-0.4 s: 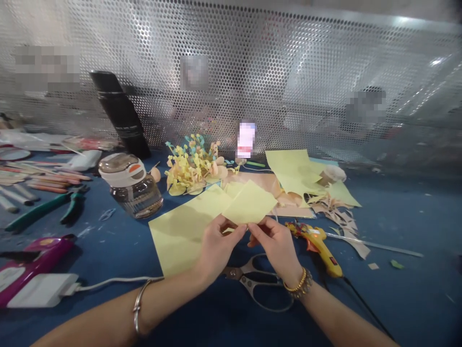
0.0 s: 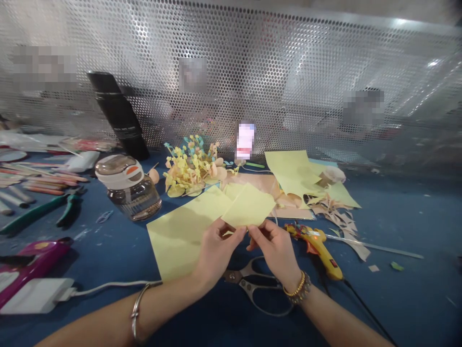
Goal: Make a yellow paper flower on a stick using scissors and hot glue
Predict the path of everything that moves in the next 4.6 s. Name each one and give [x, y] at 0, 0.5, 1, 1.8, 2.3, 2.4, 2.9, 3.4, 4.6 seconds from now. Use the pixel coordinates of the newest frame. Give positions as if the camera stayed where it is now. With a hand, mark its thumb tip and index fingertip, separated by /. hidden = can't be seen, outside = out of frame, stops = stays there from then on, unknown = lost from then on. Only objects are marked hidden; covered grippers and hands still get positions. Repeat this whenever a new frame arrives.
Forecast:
left hand: [246, 226]/[242, 227] [247, 227]/[243, 224] [247, 226]/[244, 225] [247, 227]/[244, 237] [246, 227]/[242, 238] [246, 226]/[242, 238] [248, 227]/[248, 227] [247, 226]/[248, 233] [248, 228]/[249, 223]

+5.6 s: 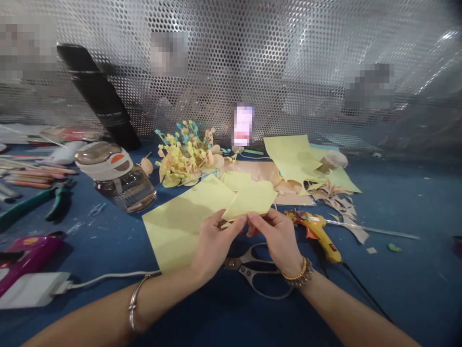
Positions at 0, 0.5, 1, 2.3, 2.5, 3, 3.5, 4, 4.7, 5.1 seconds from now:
left hand: [246, 217]/[245, 213] [246, 217]/[247, 218] [245, 216]/[246, 216] [245, 216]/[244, 222] [245, 216]/[244, 229] [248, 218]/[247, 224] [247, 217]/[247, 230] [249, 218]/[248, 227] [249, 219]/[249, 233] [250, 219]/[247, 230]
right hand: [250, 214]/[249, 220] [250, 215]/[249, 220] [251, 213]/[249, 218] [251, 214]/[252, 224] [251, 214]/[254, 226] stops

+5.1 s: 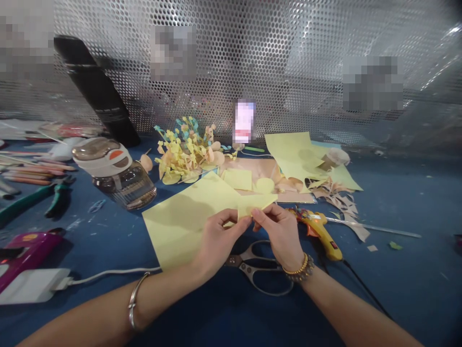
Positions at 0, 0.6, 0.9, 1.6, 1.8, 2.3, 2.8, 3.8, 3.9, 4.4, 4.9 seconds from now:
small yellow paper piece (stem): [255, 204] [255, 205] [254, 205] [255, 207] [255, 208] [253, 208] [254, 208] [254, 209] [254, 210] [249, 207] [237, 215]
left hand: [251, 217]/[248, 228] [248, 215]/[248, 229] [252, 218]/[249, 226] [249, 216]/[250, 225] [252, 219]/[251, 225] [250, 216]/[252, 226] [253, 220]/[253, 228] [253, 219]/[255, 233] [253, 218]/[255, 234] [248, 214]/[245, 213] [233, 214]/[237, 216]
right hand: [252, 211]/[257, 222] [252, 210]/[254, 219] [252, 211]/[256, 221] [252, 211]/[253, 220] [252, 212]/[255, 221] [251, 211]/[246, 218] [250, 213]/[251, 219] [251, 213]/[253, 222] [251, 214]/[254, 226] [249, 216]/[251, 218] [243, 222]/[244, 223]

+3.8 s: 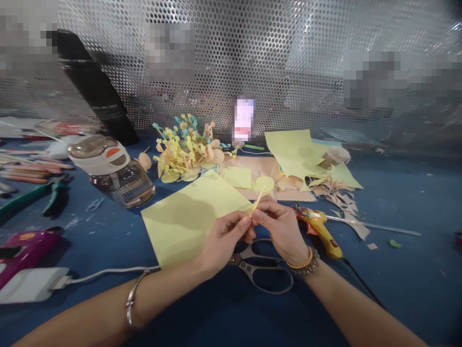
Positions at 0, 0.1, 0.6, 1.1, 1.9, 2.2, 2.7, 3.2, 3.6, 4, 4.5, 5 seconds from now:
small yellow paper piece (stem): [254, 207] [253, 208] [249, 206] [236, 213] [246, 216] [245, 218] [243, 216] [243, 218] [242, 219] [242, 219] [242, 217] [239, 205]
left hand: [253, 218]/[255, 232] [253, 217]/[255, 232] [248, 213]/[245, 211] [233, 212]/[236, 214] [238, 224]/[238, 221] [240, 225]/[241, 226] [239, 222]/[239, 224] [239, 225]/[237, 226] [239, 225]/[237, 226] [239, 226]/[239, 227] [238, 224]/[241, 226] [237, 212]/[237, 213]
right hand: [251, 212]/[253, 220] [250, 212]/[254, 225] [249, 215]/[250, 216] [242, 221]/[243, 221] [249, 218]/[253, 201] [248, 216]/[251, 196] [242, 222]/[242, 221] [241, 224]/[243, 223] [240, 224]/[242, 223] [240, 223]/[242, 224] [240, 222]/[240, 222] [312, 225]/[328, 235]

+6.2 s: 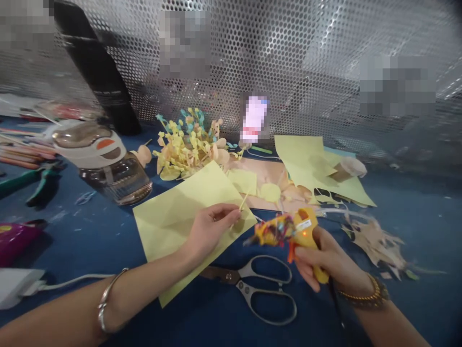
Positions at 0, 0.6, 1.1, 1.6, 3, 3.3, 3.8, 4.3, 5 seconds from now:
yellow hot glue gun: [300, 231] [314, 229] [297, 224] [289, 225] [282, 228] [281, 228] [279, 227] [276, 225] [329, 267]
right hand: [289, 254]/[294, 262] [289, 240]/[283, 234] [281, 236]/[275, 238] [276, 238]/[272, 238] [276, 241]/[279, 257] [277, 242]/[288, 268] [277, 242]/[289, 267] [277, 239]/[289, 261] [322, 252]/[327, 290]

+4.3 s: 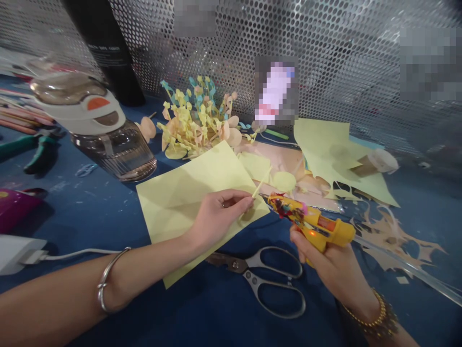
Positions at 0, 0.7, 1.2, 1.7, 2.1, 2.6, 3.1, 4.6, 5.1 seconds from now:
small yellow paper piece (stem): [255, 194] [253, 193] [253, 194] [252, 192] [252, 193] [257, 201] [278, 225] [280, 230] [281, 231]
yellow hot glue gun: [316, 224] [395, 293] [416, 310] [401, 317] stops
peach paper offcut with cut-out holes: [391, 239] [391, 239] [391, 239] [397, 229] [404, 217] [432, 249] stops
left hand: [252, 199]/[255, 204] [252, 197]/[253, 198] [253, 197]/[252, 196] [254, 197]/[253, 197] [253, 198]/[253, 199] [260, 203]/[260, 205] [281, 234]/[281, 234] [281, 236]/[275, 240] [282, 237]/[275, 241]
right hand: [293, 233]/[303, 257] [342, 251]/[342, 291] [355, 261]/[340, 282] unknown

